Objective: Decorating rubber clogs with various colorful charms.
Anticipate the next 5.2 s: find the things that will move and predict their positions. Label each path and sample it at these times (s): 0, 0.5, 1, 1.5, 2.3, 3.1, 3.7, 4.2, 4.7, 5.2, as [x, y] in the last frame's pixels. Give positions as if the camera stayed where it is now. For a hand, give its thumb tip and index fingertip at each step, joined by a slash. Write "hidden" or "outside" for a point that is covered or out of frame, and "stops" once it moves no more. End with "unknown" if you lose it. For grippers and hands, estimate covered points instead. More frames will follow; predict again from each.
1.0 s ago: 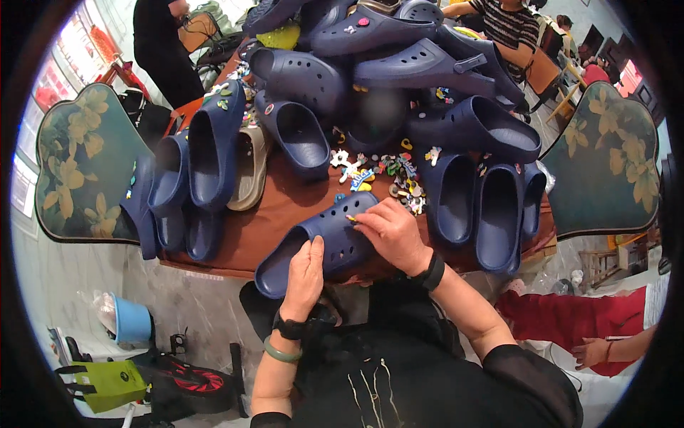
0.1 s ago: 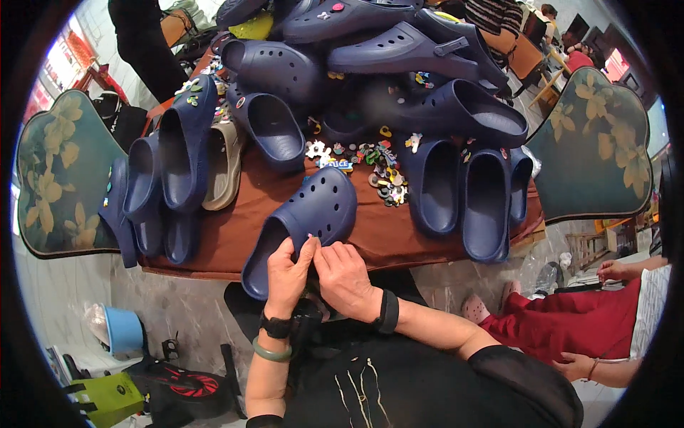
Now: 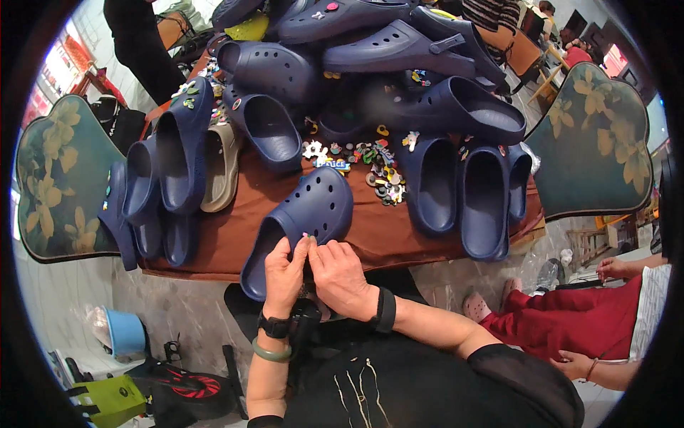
navy rubber clog: [297, 228] [297, 229] [298, 228] [295, 229] [296, 229] [297, 238] [292, 244] [287, 251] stops
red, green and yellow charm: [308, 238] [309, 238] [311, 237] [309, 235] [312, 237] [312, 250] [298, 266] [304, 270] stops
pink donut charm: hidden hidden hidden [327, 228] [323, 232] [326, 246] [316, 258] [323, 261] stops
pale yellow oval charm: hidden hidden hidden hidden hidden hidden hidden [313, 216] [293, 218] [293, 223]
left hand: [307, 239]/[300, 256] [307, 237]/[299, 239] [319, 237]/[308, 224] [321, 235]/[317, 230] [321, 239]/[314, 235] [322, 255]/[317, 252] [301, 242]/[298, 244] [306, 246]/[307, 240] stops
right hand: [321, 271]/[312, 241] [370, 207]/[371, 195] [372, 205]/[376, 195] [331, 224]/[328, 216] [322, 225]/[339, 216] [327, 242]/[338, 226] [384, 195]/[380, 182] [325, 218]/[321, 208] [316, 223]/[299, 219] [317, 231]/[298, 224]

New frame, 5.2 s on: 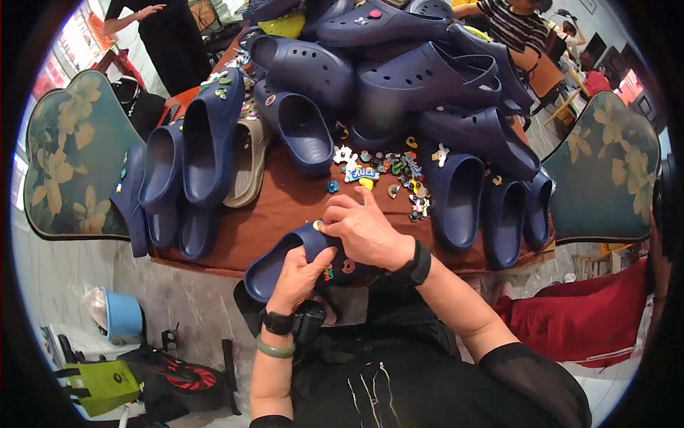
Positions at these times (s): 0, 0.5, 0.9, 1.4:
small gray round charm: [393, 190] [389, 191] [386, 192] [349, 212]
right hand: [342, 236]/[324, 228] [392, 197]/[387, 183] [389, 200]/[390, 191] [351, 227]/[350, 217]

